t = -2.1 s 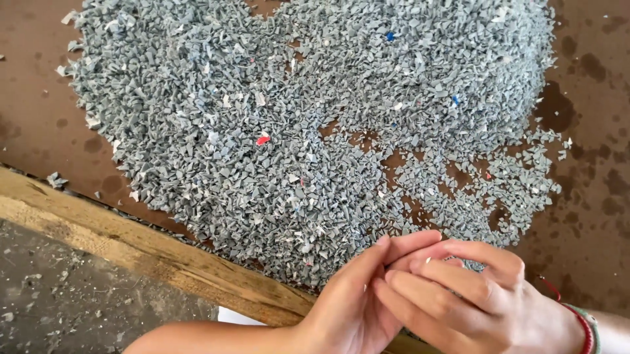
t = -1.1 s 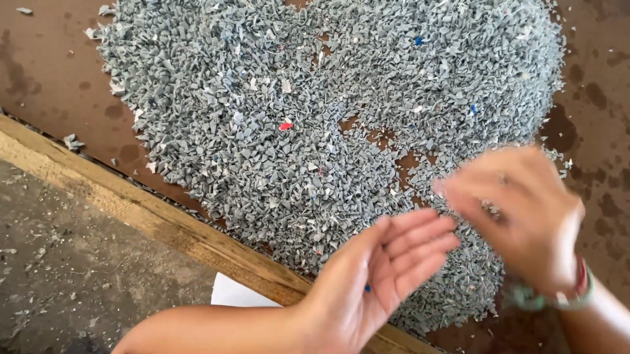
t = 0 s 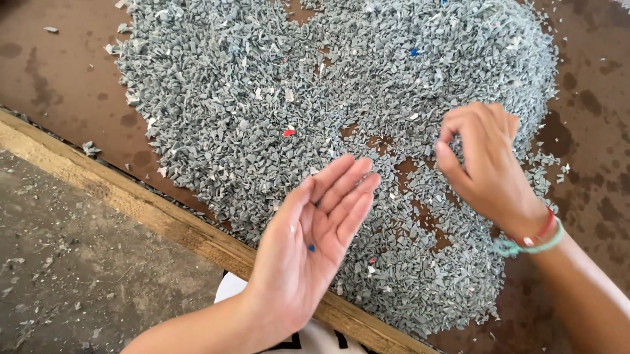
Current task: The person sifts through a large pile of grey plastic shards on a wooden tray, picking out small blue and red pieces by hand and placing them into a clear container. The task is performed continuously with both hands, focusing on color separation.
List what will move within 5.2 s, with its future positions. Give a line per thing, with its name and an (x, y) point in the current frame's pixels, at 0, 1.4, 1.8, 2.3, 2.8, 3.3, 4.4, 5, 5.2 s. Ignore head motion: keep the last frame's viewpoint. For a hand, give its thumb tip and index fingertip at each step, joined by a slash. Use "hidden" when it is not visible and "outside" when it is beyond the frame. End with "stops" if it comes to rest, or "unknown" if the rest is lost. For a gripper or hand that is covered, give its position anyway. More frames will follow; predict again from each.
handful of small blue plastic shards: (311, 248) (284, 217) (280, 220) (285, 219) (378, 278) (301, 221) (350, 243) (285, 203) (279, 204)
left hand: (311, 180)/(353, 159) (269, 169)/(304, 146) (264, 172)/(298, 148) (272, 172)/(305, 150) (388, 230)/(429, 224) (292, 174)/(328, 148) (345, 202)/(380, 184) (265, 167)/(300, 141) (259, 167)/(293, 140)
right hand: (442, 142)/(448, 149) (425, 254)/(398, 191) (406, 167)/(403, 156) (404, 157)/(407, 154) (406, 276)/(419, 271) (385, 143)/(382, 136) (439, 182)/(421, 163) (405, 185)/(398, 148) (404, 187)/(400, 156)

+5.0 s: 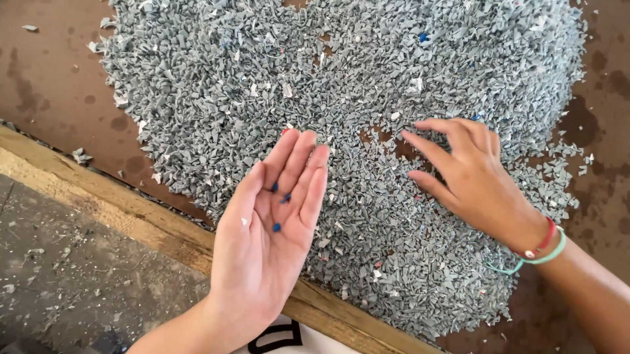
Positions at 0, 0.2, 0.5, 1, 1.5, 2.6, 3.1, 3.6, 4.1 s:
left hand: (257, 166)/(294, 135) (250, 166)/(286, 135) (254, 165)/(290, 134) (249, 168)/(290, 138) (250, 175)/(290, 146) (255, 176)/(287, 151) (258, 180)/(288, 156) (259, 176)/(295, 154) (267, 172)/(305, 143)
right hand: (411, 177)/(404, 136) (409, 179)/(405, 145) (394, 157)/(389, 113) (378, 245)/(358, 151) (355, 146)/(354, 69) (474, 173)/(466, 163) (405, 144)/(401, 103) (398, 104)/(404, 95) (422, 99)/(434, 98)

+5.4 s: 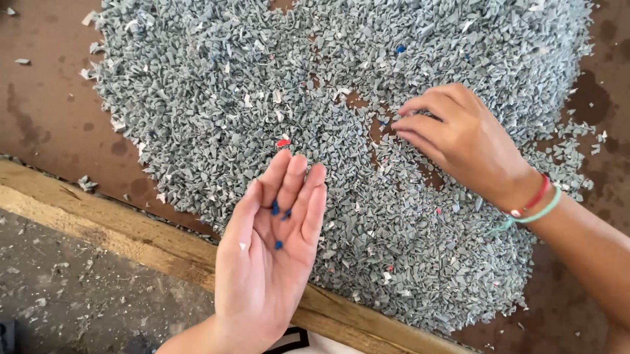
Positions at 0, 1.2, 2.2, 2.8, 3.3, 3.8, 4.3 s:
handful of small blue plastic shards: (280, 220) (280, 229) (361, 267) (222, 207) (237, 206) (239, 198) (217, 191)
pile of grey plastic shards: (333, 132) (333, 132) (333, 132) (345, 128) (341, 124) (332, 107) (332, 107)
left hand: (252, 187)/(285, 155) (254, 194)/(287, 161) (357, 223)/(402, 205) (187, 175)/(209, 131) (205, 172)/(230, 134) (226, 159)/(270, 141) (210, 147)/(262, 136)
right hand: (401, 139)/(399, 126) (401, 117)/(410, 110) (403, 259)/(392, 261) (325, 137)/(331, 58) (375, 245)/(337, 159) (338, 52)/(335, 48) (334, 57)/(332, 43)

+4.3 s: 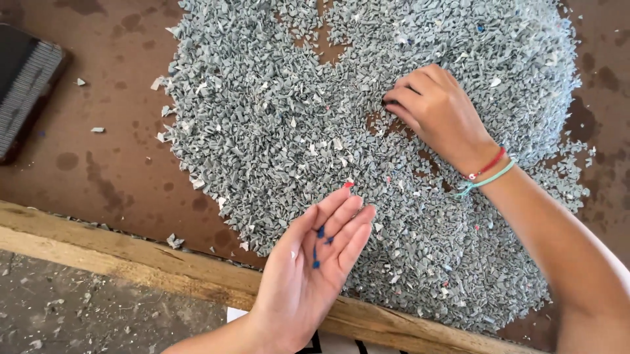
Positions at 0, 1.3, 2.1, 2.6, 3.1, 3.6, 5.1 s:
handful of small blue plastic shards: (320, 245) (364, 252) (342, 255) (282, 229) (279, 236) (281, 238) (366, 273)
pile of grey plastic shards: (382, 152) (382, 152) (382, 152) (382, 152) (375, 143) (377, 136) (377, 136)
left hand: (312, 208)/(348, 190) (366, 217)/(396, 206) (338, 220)/(367, 196) (268, 193)/(299, 171) (267, 201)/(304, 187) (267, 205)/(302, 193) (371, 233)/(412, 223)
right hand: (388, 109)/(388, 99) (460, 192)/(457, 204) (436, 256)/(450, 255) (350, 131)/(363, 68) (358, 209)/(338, 132) (428, 148)/(416, 130) (438, 267)/(417, 257)

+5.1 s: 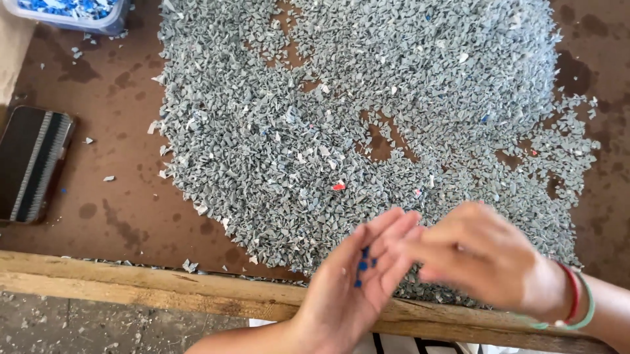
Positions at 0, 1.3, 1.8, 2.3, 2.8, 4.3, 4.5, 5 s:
handful of small blue plastic shards: (363, 265) (241, 247) (237, 243) (231, 242) (232, 240) (313, 259) (280, 251) (247, 244)
left hand: (360, 227)/(399, 210) (218, 220)/(244, 194) (212, 218)/(235, 191) (205, 217)/(223, 189) (205, 217)/(223, 190) (304, 221)/(337, 201) (266, 218)/(298, 190) (227, 214)/(261, 189)
right hand: (426, 247)/(401, 241) (333, 144)/(312, 113) (321, 74)/(321, 65) (329, 76)/(328, 68) (341, 72)/(326, 70) (307, 256)/(315, 271) (324, 116)/(332, 125) (321, 58)/(322, 50)

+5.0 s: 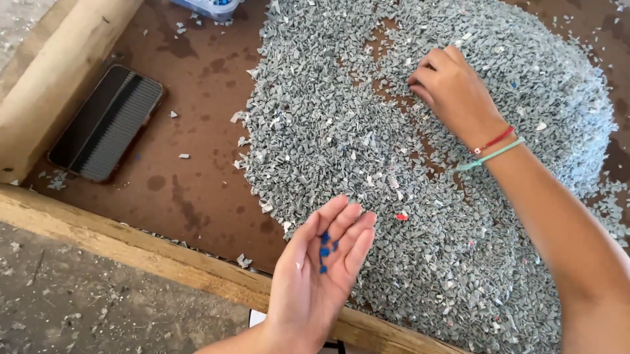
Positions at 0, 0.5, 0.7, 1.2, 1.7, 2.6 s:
handful of small blue plastic shards: (325, 252) (324, 252) (336, 252) (420, 291) (298, 259) (309, 245)
pile of grey plastic shards: (433, 172) (433, 172) (433, 172) (433, 172) (437, 165) (462, 173)
left hand: (313, 218)/(346, 201) (311, 219)/(341, 202) (325, 220)/(354, 202) (425, 249)/(453, 244) (283, 230)/(299, 205) (294, 216)/(313, 192)
right hand: (412, 92)/(415, 85) (427, 85)/(433, 87) (484, 108)/(489, 128) (475, 311)/(459, 284) (371, 99)/(397, 49) (451, 245)/(414, 193)

